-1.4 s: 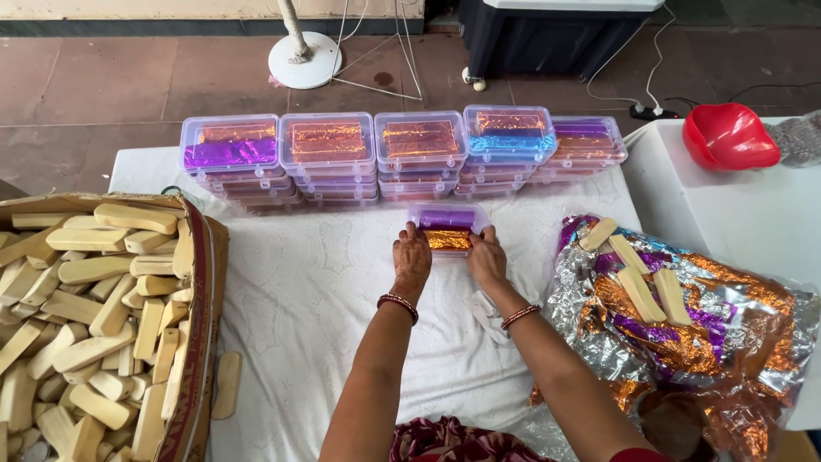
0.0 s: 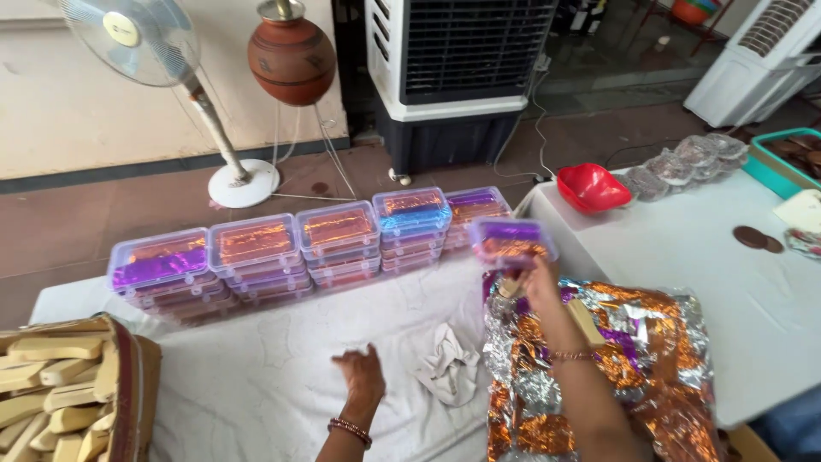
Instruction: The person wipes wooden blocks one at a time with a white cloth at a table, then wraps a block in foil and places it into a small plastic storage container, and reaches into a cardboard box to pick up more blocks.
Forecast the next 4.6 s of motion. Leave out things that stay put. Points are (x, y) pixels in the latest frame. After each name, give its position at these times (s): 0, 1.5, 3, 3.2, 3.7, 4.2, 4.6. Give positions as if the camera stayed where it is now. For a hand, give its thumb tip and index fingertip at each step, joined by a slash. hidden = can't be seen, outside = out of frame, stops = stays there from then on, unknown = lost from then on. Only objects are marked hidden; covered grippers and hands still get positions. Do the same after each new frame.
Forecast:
clear plastic container with foil-wrapped blocks: (511, 241) (492, 202) stops
white cloth: (448, 366) (451, 335) (407, 400) (407, 400) (407, 400) (407, 400) (389, 399)
left hand: (379, 389)/(366, 343) (373, 391)/(363, 346) outside outside (103, 421)/(85, 386) (127, 412)/(95, 404) (120, 430)/(87, 413)
right hand: (537, 256)/(526, 255) (457, 352)/(446, 344) outside/(394, 401) (375, 461)/(391, 401) (378, 459)/(391, 402) outside/(389, 408) (386, 427)/(401, 409)

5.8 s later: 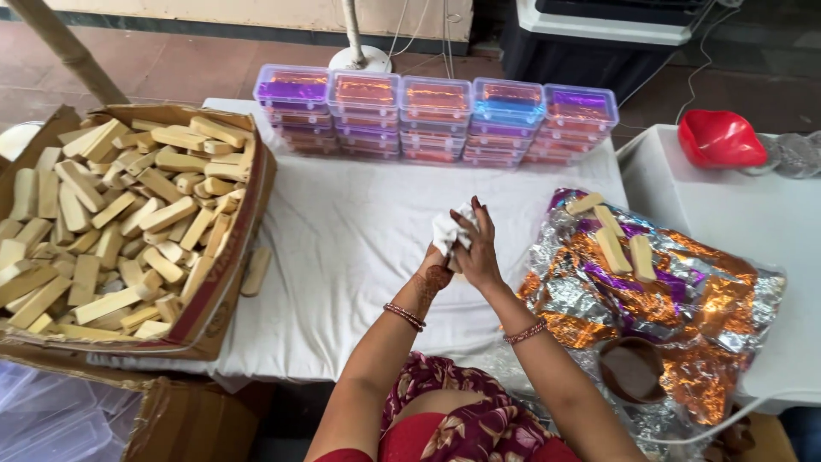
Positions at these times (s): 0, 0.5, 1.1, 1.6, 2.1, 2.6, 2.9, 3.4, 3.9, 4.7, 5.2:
white cloth: (450, 230) (451, 221) (456, 221) (465, 208) (446, 221) (446, 238) (440, 244) (450, 232) (435, 246) (454, 279) (465, 264)
wooden block: (416, 244) (451, 257) (434, 259) (434, 254) (422, 250) (433, 257) (437, 256) (440, 260) (430, 266) (427, 270) (405, 280)
wooden block: (421, 265) (448, 275) (448, 275) (448, 275) (448, 275) (448, 275) (448, 275) (448, 275) (448, 275) (448, 275) (458, 290)
left hand: (451, 225)/(462, 220) (439, 232)/(448, 226) (439, 241)/(447, 230) (442, 247)/(446, 228) (425, 237)/(438, 230) (438, 238)/(447, 227) (432, 238)/(445, 234) (432, 239)/(445, 235) (431, 242)/(438, 245) (426, 270)/(423, 258) (454, 292)/(449, 257)
right hand: (447, 242)/(451, 212) (452, 224)/(452, 202) (455, 208)/(463, 192) (450, 215)/(452, 203) (437, 220)/(438, 208) (453, 212)/(455, 200) (435, 233)/(438, 222) (438, 231)/(441, 217) (429, 246)/(432, 229) (447, 290)/(453, 264) (465, 263)/(459, 248)

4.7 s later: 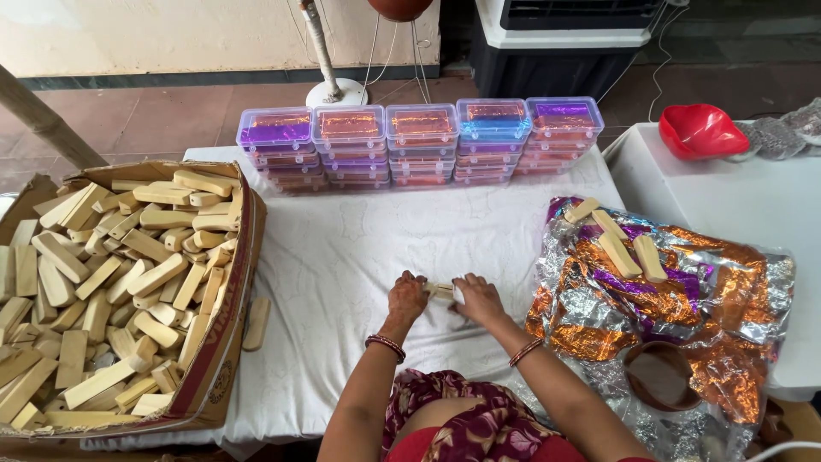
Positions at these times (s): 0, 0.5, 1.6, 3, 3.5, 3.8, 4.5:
white cloth: (458, 294) (467, 278) (434, 273) (448, 256) (455, 254) (455, 259) (437, 271)
wooden block: (431, 289) (410, 301) (410, 301) hidden hidden (422, 286) hidden
wooden block: (444, 298) (463, 304) hidden (443, 288) (446, 287) stops
left hand: (429, 288)/(425, 278) (460, 307)/(450, 273) (425, 263)/(440, 254) (435, 262)/(448, 264) (442, 266)/(452, 259) (424, 298)/(419, 272) (439, 266)/(449, 266)
right hand: (453, 306)/(455, 280) (467, 277)/(459, 262) (430, 285)/(428, 266) (440, 265)/(444, 244) (449, 253)/(454, 240) (454, 268)/(450, 254) (431, 283)/(425, 265)

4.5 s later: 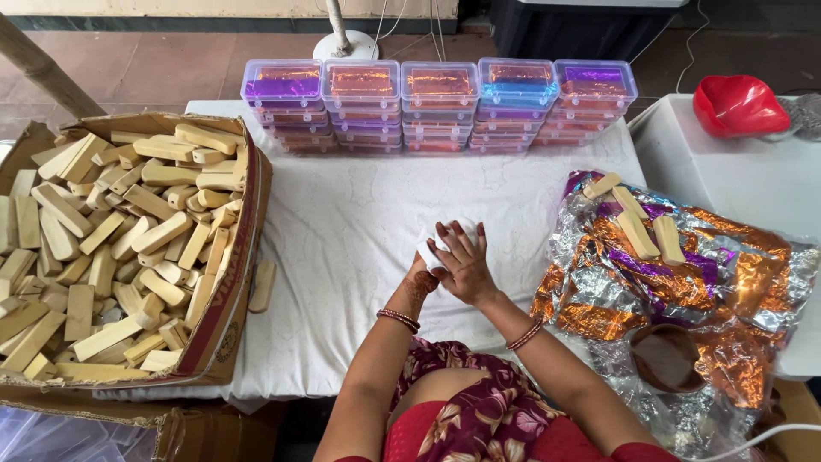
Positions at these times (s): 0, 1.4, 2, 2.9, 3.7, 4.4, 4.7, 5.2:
white cloth: (446, 241) (449, 212) (467, 234) (469, 234) (457, 241) (436, 264) (474, 241) (486, 232)
wooden block: hidden (451, 251) (442, 228) (453, 262) (440, 237) (452, 248) (458, 253) (466, 264)
left hand: (447, 236)/(458, 236) (447, 237)/(456, 232) (430, 220)/(441, 208) (450, 239)/(458, 243) (433, 229)/(446, 219) (451, 234)/(459, 237) (458, 235)/(469, 231) (460, 242)/(477, 238)
right hand: (440, 253)/(435, 235) (471, 231)/(472, 203) (467, 242)/(462, 226) (467, 220)/(471, 206) (466, 241)/(463, 232) (440, 252)/(438, 230) (486, 208)/(485, 200) (484, 199)/(483, 202)

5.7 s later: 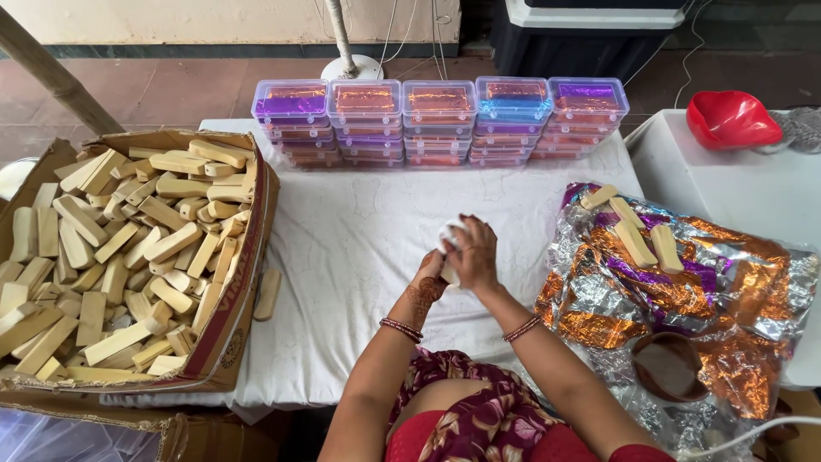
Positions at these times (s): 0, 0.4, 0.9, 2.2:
white cloth: (450, 239) (450, 245) (438, 248) (429, 261)
wooden block: (449, 272) (447, 277) hidden (481, 243)
left hand: (442, 246)/(452, 246) (439, 248)/(452, 244) (422, 259)/(441, 255) (400, 253)/(426, 260)
right hand: (442, 240)/(449, 227) (442, 252)/(450, 236) (431, 261)/(433, 237) (439, 261)/(430, 239)

